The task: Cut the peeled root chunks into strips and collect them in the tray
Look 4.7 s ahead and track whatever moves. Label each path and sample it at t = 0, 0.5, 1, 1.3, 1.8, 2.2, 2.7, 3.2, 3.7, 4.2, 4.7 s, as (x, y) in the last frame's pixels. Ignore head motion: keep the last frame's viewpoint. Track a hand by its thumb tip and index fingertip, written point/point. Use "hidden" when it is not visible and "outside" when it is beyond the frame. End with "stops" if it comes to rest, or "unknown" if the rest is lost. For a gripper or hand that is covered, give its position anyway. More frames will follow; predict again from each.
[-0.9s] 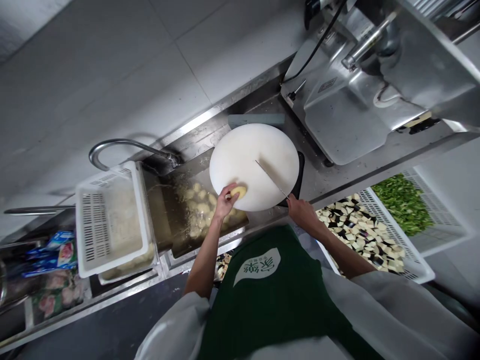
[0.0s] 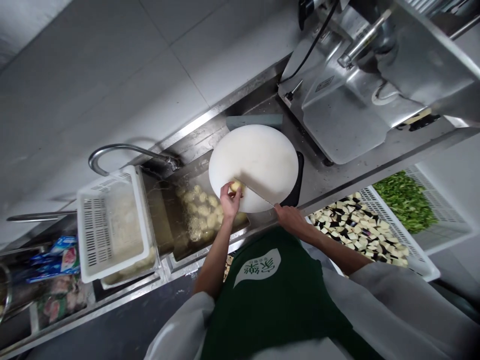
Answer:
steel cleaver with black handle: (262, 197) (255, 193) (254, 190) (259, 192) (258, 192) (287, 184) (281, 183) (265, 171) (260, 193) (258, 192) (257, 198)
peeled yellow root chunk: (235, 186) (233, 186) (235, 186) (236, 185) (237, 184) (243, 170) (237, 187) (237, 187) (238, 186) (242, 189) (242, 188)
left hand: (239, 186)/(234, 183) (238, 186)/(236, 182) (239, 185)/(235, 180) (240, 184)/(237, 181) (239, 184)/(236, 182) (246, 181)/(250, 174) (225, 209)/(223, 213) (197, 285)/(197, 288) (243, 188)/(239, 182) (242, 190)/(245, 188) (243, 190)/(246, 187)
right hand: (279, 212)/(278, 213) (279, 211)/(273, 208) (276, 204)/(273, 205) (283, 214)/(279, 214) (281, 212)/(279, 214) (302, 207)/(303, 212) (294, 202)/(298, 208) (278, 188)/(283, 187) (276, 209)/(281, 211) (275, 211)/(279, 213) (277, 220)/(278, 221)

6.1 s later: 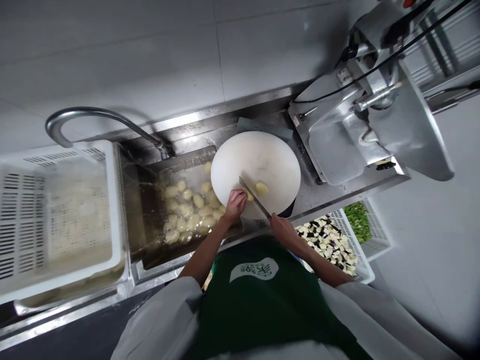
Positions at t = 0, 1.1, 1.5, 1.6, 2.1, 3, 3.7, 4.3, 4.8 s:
steel cleaver with black handle: (257, 199) (286, 194) (276, 207) (270, 210) (253, 204) (253, 204) (248, 204) (245, 206) (244, 208)
peeled yellow root chunk: (247, 195) (254, 189) (238, 197) stops
left hand: (247, 198)/(249, 197) (257, 200)/(257, 187) (242, 203)/(240, 191) (243, 203)/(240, 190) (239, 203)/(237, 196) (237, 201)/(240, 200) (234, 202)/(238, 201) stops
right hand: (271, 222)/(273, 224) (299, 222)/(299, 225) (291, 230)/(291, 234) (286, 231)/(287, 234) (270, 224)/(271, 226) (270, 226)/(270, 227) (265, 226)/(265, 227) (264, 229)/(262, 228) (262, 230)/(262, 232)

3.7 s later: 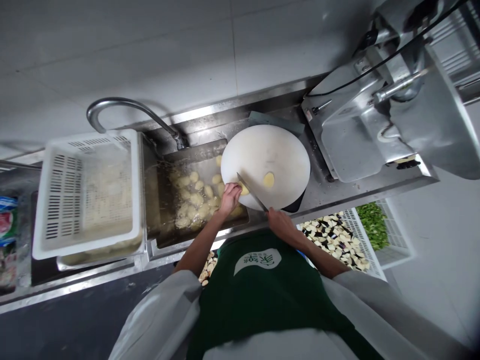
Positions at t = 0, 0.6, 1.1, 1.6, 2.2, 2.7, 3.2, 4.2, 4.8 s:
steel cleaver with black handle: (254, 194) (251, 196) (250, 198) (290, 183) (290, 192) (287, 200) (283, 198) (286, 195) (301, 197)
peeled yellow root chunk: (242, 189) (242, 188) (242, 187) (257, 181) (244, 184) (244, 184) (244, 184) (244, 184) (263, 182)
left hand: (241, 190)/(244, 190) (239, 191)/(242, 191) (239, 191)/(242, 190) (253, 177)/(256, 176) (275, 182)/(278, 182) (276, 187)/(276, 190) (275, 189)/(275, 190) (285, 199)/(286, 183) (270, 187)/(261, 174)
right hand: (269, 216)/(269, 217) (268, 218)/(267, 218) (266, 219)/(266, 222) (298, 207)/(298, 210) (299, 214)/(299, 218) (302, 226)/(298, 227) (297, 222)/(296, 224) (311, 217)/(310, 206) (302, 212)/(309, 217)

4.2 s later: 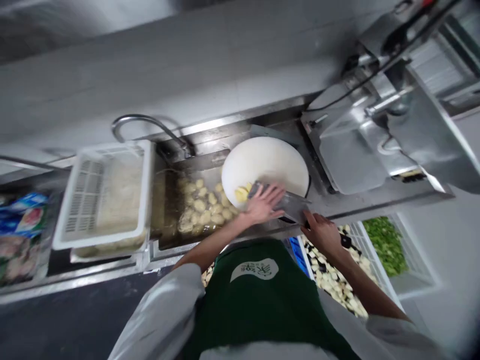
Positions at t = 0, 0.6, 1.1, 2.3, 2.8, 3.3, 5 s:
steel cleaver with black handle: (283, 203) (300, 207) hidden (266, 189) (269, 186) (267, 186) hidden
peeled yellow root chunk: (245, 192) (265, 190) (257, 186) (118, 201) stops
left hand: (280, 206)/(282, 191) (269, 195)/(261, 182) (266, 192)/(261, 183) (187, 220)/(188, 219) unknown
right hand: (307, 227)/(308, 216) (301, 222)/(308, 228) unknown

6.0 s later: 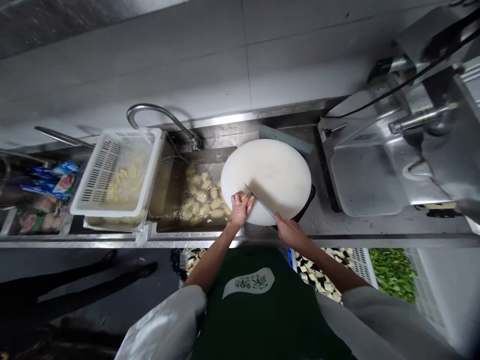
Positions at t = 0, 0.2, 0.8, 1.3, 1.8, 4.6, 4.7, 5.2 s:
steel cleaver with black handle: (263, 203) (270, 208) (269, 211) (262, 207) (288, 198) (275, 195) stops
left hand: (253, 202)/(252, 195) (252, 201)/(247, 192) (247, 213)/(247, 205) (248, 212)/(246, 203) (246, 198)/(247, 191) (163, 250)/(169, 249) (177, 234)/(182, 232) (228, 183)/(226, 184)
right hand: (285, 230)/(278, 220) (287, 230)/(283, 224) (290, 236)/(286, 228) (283, 228)/(276, 223) (305, 221)/(308, 210) (281, 218)/(285, 208) stops

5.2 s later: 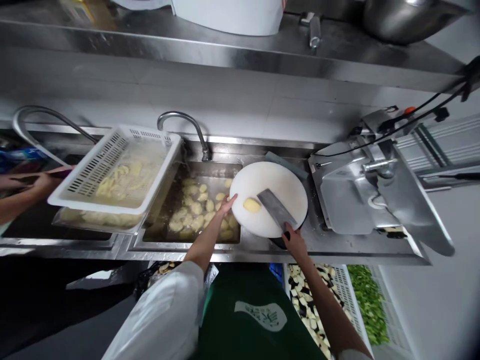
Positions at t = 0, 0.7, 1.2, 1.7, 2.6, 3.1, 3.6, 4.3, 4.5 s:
steel cleaver with black handle: (277, 212) (281, 216) (280, 221) (277, 227) (277, 224) (274, 227) (270, 229) (268, 215) (280, 208)
peeled yellow root chunk: (252, 205) (252, 205) (256, 215) (260, 217) (260, 216) (264, 215) (258, 214) (264, 216) (266, 215)
left hand: (239, 194)/(233, 196) (243, 206)/(240, 198) (253, 212)/(249, 209) (261, 219)/(263, 215) (256, 223)/(262, 215) (261, 218)/(259, 211) (263, 219)/(262, 218) (262, 219)/(263, 213) (259, 210)/(259, 207)
right hand: (286, 235)/(288, 224) (292, 242)/(292, 227) (290, 246)/(287, 238) (290, 254)/(288, 253) (288, 247)/(286, 247) (287, 251)/(283, 249) (284, 260)/(282, 258) (279, 240)/(277, 240) (294, 238)/(295, 236)

